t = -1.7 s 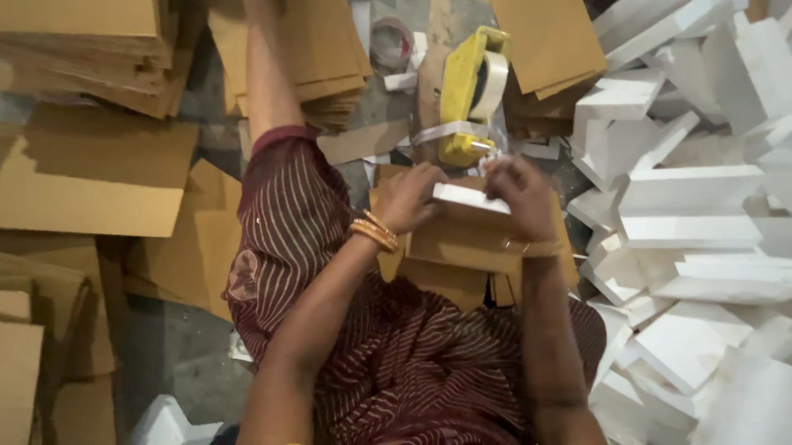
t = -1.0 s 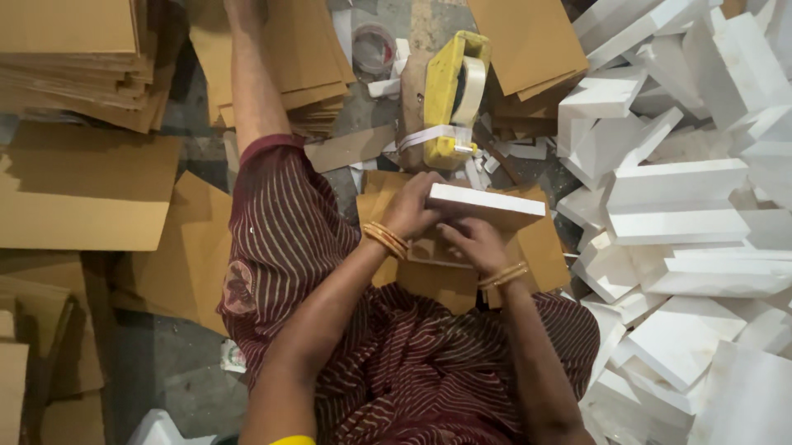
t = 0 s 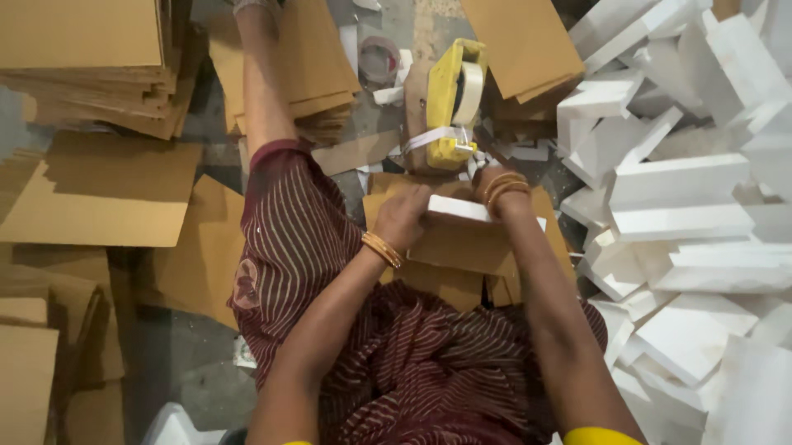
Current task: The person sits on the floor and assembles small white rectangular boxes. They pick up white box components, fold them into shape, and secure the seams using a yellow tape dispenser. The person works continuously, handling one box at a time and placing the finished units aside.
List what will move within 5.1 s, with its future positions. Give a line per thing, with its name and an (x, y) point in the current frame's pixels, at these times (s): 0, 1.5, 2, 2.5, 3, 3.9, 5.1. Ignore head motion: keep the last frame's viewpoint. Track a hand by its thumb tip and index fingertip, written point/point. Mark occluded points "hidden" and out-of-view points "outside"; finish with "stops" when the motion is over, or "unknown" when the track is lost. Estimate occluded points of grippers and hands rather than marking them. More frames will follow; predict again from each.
white foam corner piece with cardboard lining: (468, 231) (411, 228) (415, 223) (414, 225) (418, 233) (426, 237) (484, 226)
left hand: (422, 217)/(426, 202) (423, 201)/(425, 187) (428, 209)/(433, 192) (418, 198)/(433, 182) (424, 206)/(440, 184) (435, 220)/(446, 205) (445, 206)/(446, 180)
right hand: (473, 184)/(479, 184) (465, 212)/(460, 212) (456, 215)/(458, 214) (479, 190)/(460, 179) (455, 176)/(447, 178) (474, 205)/(475, 189) (441, 227)/(438, 221)

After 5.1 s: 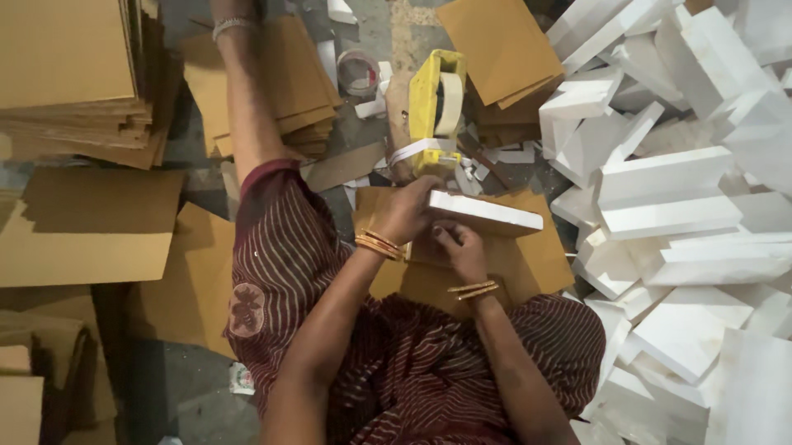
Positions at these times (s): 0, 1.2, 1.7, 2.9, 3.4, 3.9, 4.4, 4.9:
white foam corner piece with cardboard lining: (480, 229) (469, 232) (476, 238) (551, 229) (362, 192) hidden hidden hidden
white foam corner piece: (668, 194) (668, 194) (668, 194) (668, 194) (668, 194) (668, 194) (652, 193) (446, 292)
brown cardboard sheet: hidden hidden hidden (426, 245) (426, 245) (426, 245) (426, 245) (436, 232)
left hand: (439, 212)/(439, 185) (426, 221)/(428, 201) (435, 230)/(430, 208) (405, 210)/(400, 192) (396, 226)/(389, 211) (396, 227)/(394, 197) (406, 233)/(406, 187) (410, 230)/(396, 196)
right hand: (438, 233)/(434, 226) (444, 194)/(442, 191) (474, 217)/(480, 189) (570, 249)/(573, 235) (432, 249)/(446, 225) (600, 176)/(604, 142) (660, 187)/(679, 164) (465, 290)/(466, 265)

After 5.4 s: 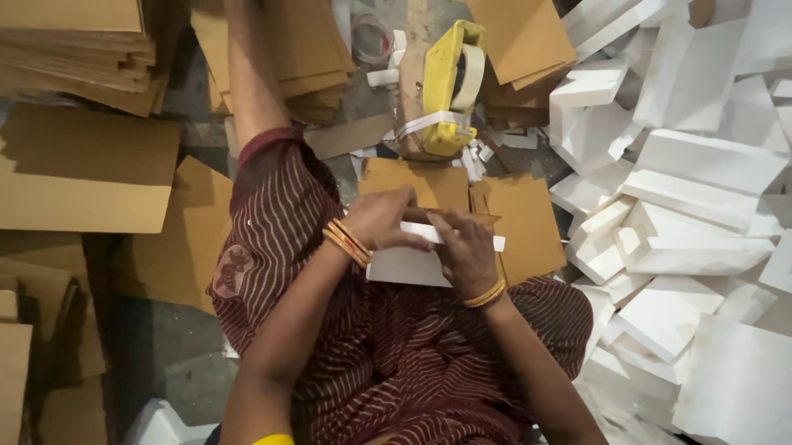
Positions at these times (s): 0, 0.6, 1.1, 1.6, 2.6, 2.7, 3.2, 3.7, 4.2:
white foam corner piece: (427, 253) (435, 216) (451, 212) (452, 186) (451, 199) (449, 200) (446, 198) (449, 211) (453, 193)
brown cardboard sheet: (522, 229) (522, 229) (522, 229) (522, 229) (521, 221) (526, 220) (524, 209) (533, 222) (452, 226)
brown cardboard sheet: (439, 216) (439, 178) (447, 179) hidden hidden hidden hidden hidden hidden
left hand: (426, 237)/(405, 209) (414, 191)/(421, 175) (411, 192)/(418, 175) (420, 192)/(427, 179) (428, 199)/(430, 179) (427, 199)/(430, 179) (424, 196)/(429, 178) (424, 197)/(435, 181) (427, 179)/(439, 171)
right hand: (435, 246)/(434, 214) (435, 207)/(446, 178) (491, 187)/(480, 179) (617, 98)/(608, 107) (526, 234)/(551, 212) (530, 232)/(556, 212) (509, 253)/(509, 230) (540, 230)/(540, 210) (432, 252)/(434, 228)

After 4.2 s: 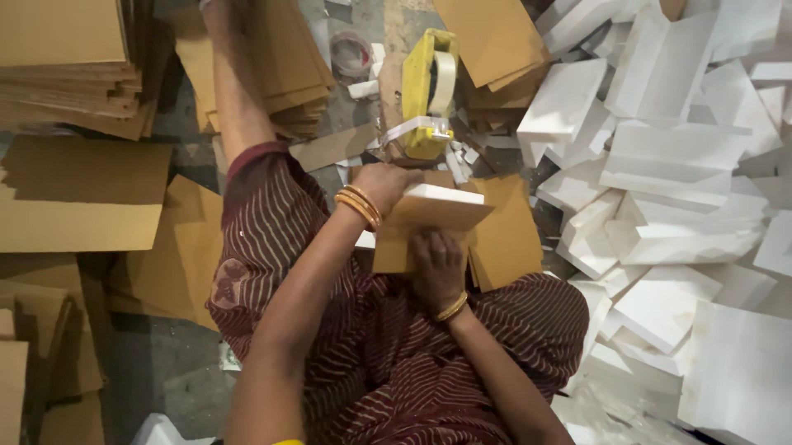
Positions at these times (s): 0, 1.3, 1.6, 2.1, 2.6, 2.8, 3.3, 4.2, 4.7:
white foam corner piece: (427, 198) (399, 179) (396, 180) (398, 176) (397, 174) (398, 171) (409, 178) (437, 189) (444, 198)
brown cardboard sheet: (427, 231) (405, 209) (406, 206) (406, 209) (407, 206) (406, 202) (415, 218) (424, 225) (435, 227)
left hand: (407, 185)/(419, 177) (399, 183)/(395, 164) (400, 192)/(393, 170) (396, 188)/(394, 168) (393, 180)/(397, 162) (392, 176)/(395, 161) (401, 188)/(409, 166) (382, 184)/(386, 166) (390, 196)/(396, 180)
right hand: (418, 258)/(417, 233) (402, 228)/(403, 218) (458, 118)/(451, 121) (440, 205)/(437, 206) (456, 186)/(449, 176) (455, 142)/(445, 145) (455, 191)/(449, 190) (478, 138)/(466, 130) (451, 112)/(449, 120)

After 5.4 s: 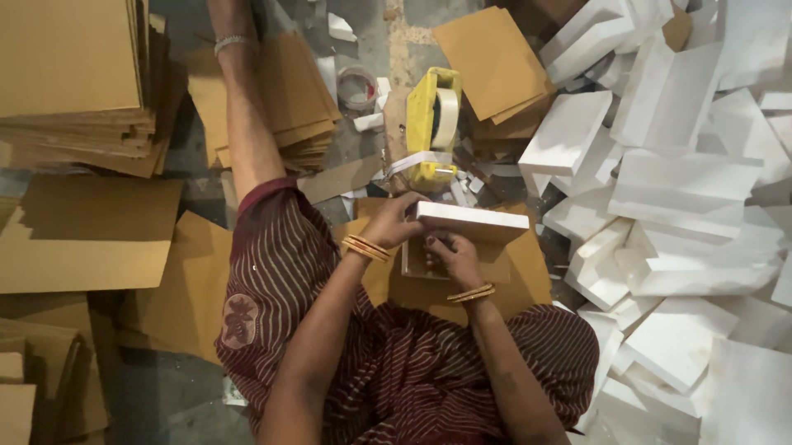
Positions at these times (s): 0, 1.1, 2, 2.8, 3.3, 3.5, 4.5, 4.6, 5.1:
white foam corner piece: (470, 224) (467, 224) (465, 238) (485, 225) (397, 228) (394, 222) (402, 220) (404, 220) (406, 227)
brown cardboard sheet: (470, 251) (458, 256) (459, 268) (488, 254) hidden hidden hidden hidden hidden
brown cardboard sheet: hidden hidden hidden (436, 218) (420, 256) (420, 248) (425, 250) (427, 250) (424, 258)
left hand: (427, 225)/(428, 203) (407, 229)/(415, 215) (418, 235)/(425, 221) (455, 255)/(429, 208) (412, 225)/(421, 197) (409, 227)/(417, 198) (417, 222)/(424, 203) (418, 222)/(424, 207) (424, 223)/(431, 206)
right hand: (432, 240)/(428, 239) (439, 198)/(435, 199) (452, 220)/(451, 217) (494, 263)/(504, 252) (467, 162)/(461, 161) (452, 146)/(449, 156) (473, 206)/(470, 192) (464, 189)/(454, 187) (441, 213)/(435, 207)

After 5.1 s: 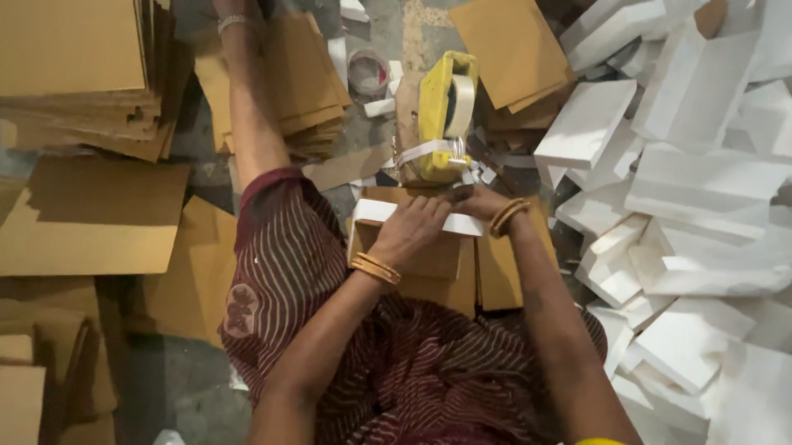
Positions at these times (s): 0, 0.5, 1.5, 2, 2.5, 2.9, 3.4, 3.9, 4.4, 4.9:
white foam corner piece: (416, 224) (422, 235) (482, 223) (482, 220) (479, 226) (473, 241) (500, 232) hidden hidden hidden
white foam corner piece: (584, 127) (584, 127) (584, 127) (584, 127) (584, 127) (584, 127) (584, 127) (584, 127) (575, 112) (593, 172)
brown cardboard sheet: (433, 256) (433, 272) (479, 253) (460, 246) (460, 251) (464, 269) (487, 264) hidden hidden hidden
left hand: (435, 221)/(444, 204) (435, 235)/(453, 209) (434, 220)/(435, 197) (426, 226)/(433, 197) (414, 218)/(425, 206) (422, 220)/(428, 210) (435, 237)/(433, 212) (416, 239)/(416, 220) (405, 232)/(403, 205) (391, 231)/(388, 217)
right hand: (451, 209)/(445, 203) (460, 257)/(467, 228) (442, 235)/(438, 235) (462, 225)/(465, 227) (446, 195)/(443, 195) (469, 212)/(465, 207) (518, 264)/(530, 237) (393, 282)/(394, 252) (576, 136)/(618, 130) (574, 243)/(594, 221)

